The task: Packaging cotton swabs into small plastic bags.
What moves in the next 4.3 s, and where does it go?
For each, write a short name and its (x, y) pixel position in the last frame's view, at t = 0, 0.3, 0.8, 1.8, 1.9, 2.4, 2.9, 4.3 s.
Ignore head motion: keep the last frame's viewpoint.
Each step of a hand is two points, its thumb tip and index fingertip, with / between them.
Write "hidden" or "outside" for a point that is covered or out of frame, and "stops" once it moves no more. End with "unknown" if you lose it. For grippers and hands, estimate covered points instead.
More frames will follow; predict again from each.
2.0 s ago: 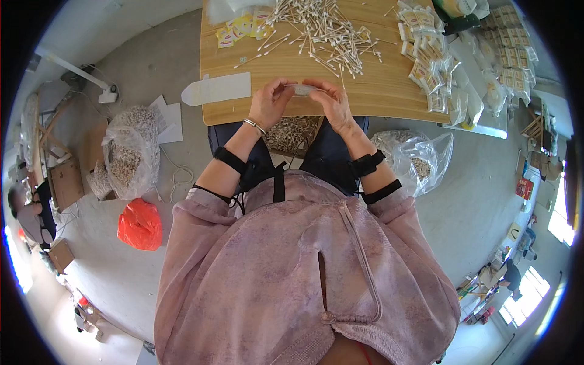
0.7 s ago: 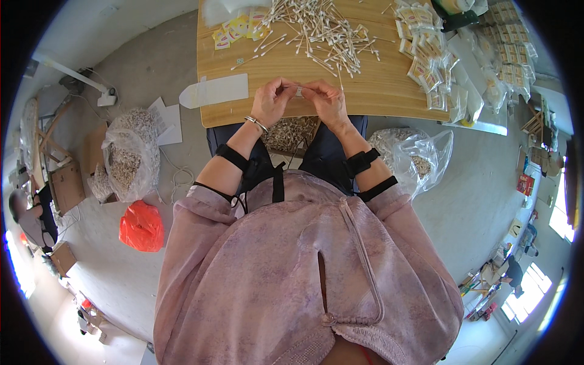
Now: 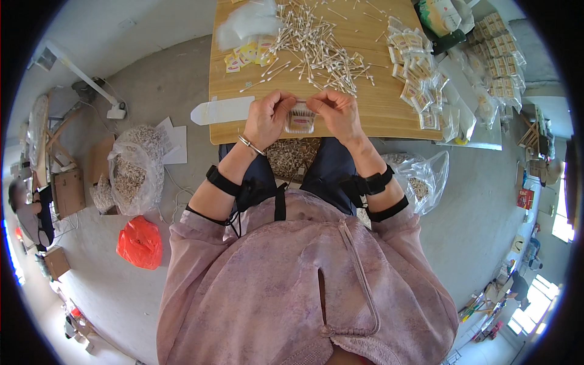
small clear zip bag of cotton swabs with yellow label: (300, 117) (309, 124) (322, 130) (315, 128) (316, 127) (316, 133) (320, 129) (326, 131)
left hand: (291, 100)/(291, 99) (289, 89)/(295, 95) (322, 138)/(332, 123) (329, 149)/(328, 120) (330, 149)/(328, 119) (336, 147)/(334, 128) (326, 149)/(319, 121) (321, 136)/(310, 117)
right hand: (308, 104)/(306, 103) (318, 95)/(318, 100) (319, 100)/(310, 102) (316, 133)/(315, 117) (317, 133)/(315, 117) (317, 135)/(312, 117) (317, 135)/(316, 118) (324, 147)/(330, 119)

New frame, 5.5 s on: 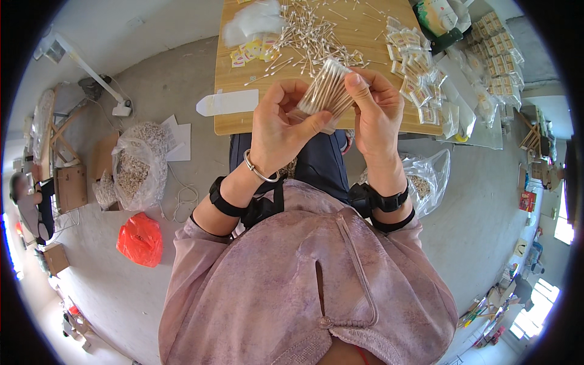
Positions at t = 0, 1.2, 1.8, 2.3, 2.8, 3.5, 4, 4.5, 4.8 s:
small clear zip bag of cotton swabs with yellow label: (327, 93) (310, 104) (302, 104) (304, 108) (302, 112) (302, 111) (301, 112) (301, 114) (300, 104)
left hand: (327, 115)/(308, 85) (306, 112)/(303, 77) (298, 108)/(295, 79) (292, 111)/(297, 80) (296, 108)/(293, 84) (296, 105)/(295, 91) (293, 100)/(292, 90) (291, 96)/(292, 85) (285, 92)/(290, 75)
right hand: (351, 78)/(345, 71) (314, 100)/(315, 90) (314, 93)/(313, 86) (317, 97)/(317, 93) (313, 104)/(312, 95) (314, 105)/(312, 97) (313, 106)/(313, 98) (312, 105)/(313, 91) (313, 103)/(315, 90)

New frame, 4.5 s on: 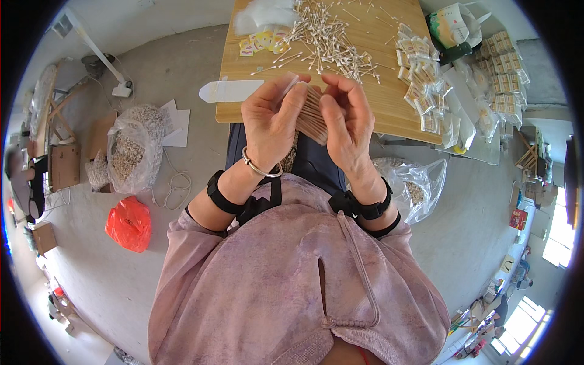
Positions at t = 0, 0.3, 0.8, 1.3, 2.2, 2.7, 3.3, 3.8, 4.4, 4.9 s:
small clear zip bag of cotton swabs with yellow label: (309, 108) (310, 98) (309, 101) (310, 100) (311, 101) (310, 102) (310, 99) (315, 93) (311, 92) (321, 80)
left hand: (301, 89)/(303, 78) (296, 83)/(302, 68) (297, 82)/(307, 73) (298, 85)/(306, 74) (299, 83)/(306, 79) (301, 79)/(309, 77) (302, 76)/(309, 68) (309, 74)/(315, 75) (301, 68)/(307, 70) (308, 66)/(307, 49)
right hand: (321, 100)/(324, 86) (322, 98)/(325, 86) (319, 101)/(320, 86) (323, 99)/(318, 84) (323, 100)/(322, 85) (325, 97)/(319, 87) (325, 96)/(318, 88) (327, 93)/(331, 76) (345, 84)/(327, 74) (343, 78)/(338, 69)

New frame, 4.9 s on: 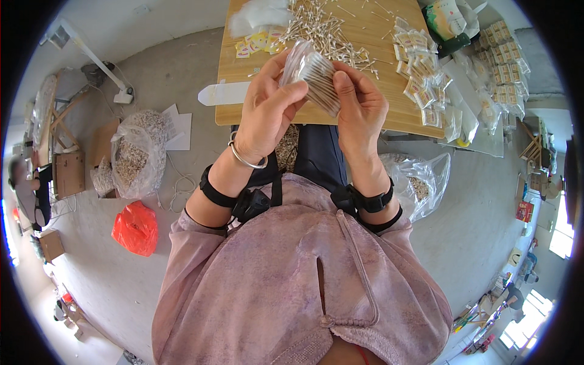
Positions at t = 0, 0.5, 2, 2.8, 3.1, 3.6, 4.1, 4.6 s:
left hand: (301, 65)/(300, 48) (309, 93)/(311, 57) (302, 85)/(300, 60) (299, 84)/(292, 71) (299, 86)/(290, 76) (299, 84)/(291, 79) (320, 87)/(302, 74) (301, 79)/(289, 73)
right hand: (337, 75)/(333, 66) (341, 75)/(339, 69) (331, 81)/(334, 76) (327, 85)/(332, 78) (320, 89)/(329, 80) (320, 89)/(330, 81) (328, 82)/(339, 76) (323, 84)/(333, 72)

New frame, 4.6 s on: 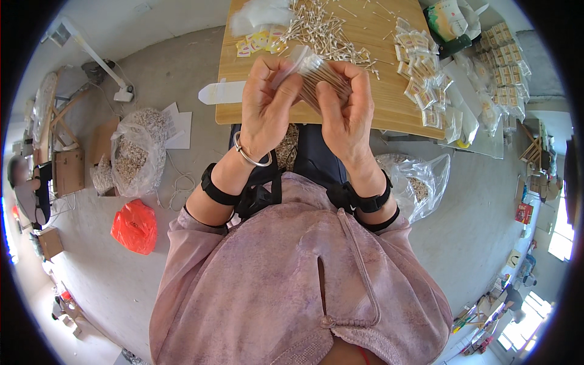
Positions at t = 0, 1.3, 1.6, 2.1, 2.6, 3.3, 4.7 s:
left hand: (302, 79)/(290, 73) (313, 81)/(310, 61) (309, 75)/(305, 59) (315, 73)/(311, 58) (320, 68)/(317, 56) (313, 79)/(317, 70) (303, 63)/(307, 63)
right hand: (324, 84)/(334, 72) (327, 78)/(332, 63) (325, 78)/(328, 65) (333, 71)/(330, 72) (335, 64)/(332, 62) (343, 54)/(336, 51) (326, 61)/(323, 58)

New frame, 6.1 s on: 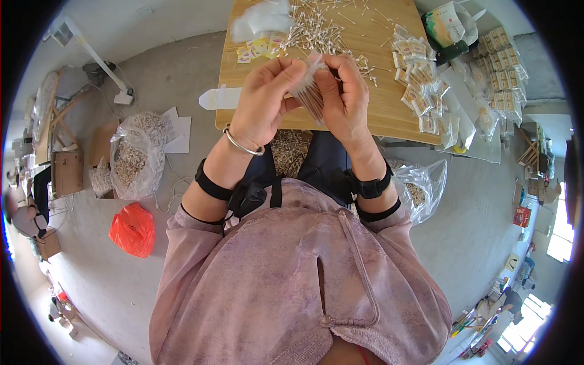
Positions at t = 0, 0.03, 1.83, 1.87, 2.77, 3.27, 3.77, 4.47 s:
small clear zip bag of cotton swabs with yellow label: (310, 89) (311, 88) (311, 88) (312, 88) (309, 84) (304, 82) (305, 90) (315, 75)
left hand: (304, 76)/(305, 69) (306, 79)/(306, 70) (299, 74)/(295, 65) (299, 74)/(295, 65) (297, 65)/(295, 63) (290, 60)/(293, 61) (296, 62)/(296, 60) (295, 60)/(300, 51)
right hand: (321, 71)/(321, 64) (320, 71)/(321, 63) (325, 71)/(316, 63) (325, 70)/(316, 63) (322, 70)/(317, 66) (317, 79)/(314, 69) (319, 78)/(314, 73) (338, 75)/(310, 66)

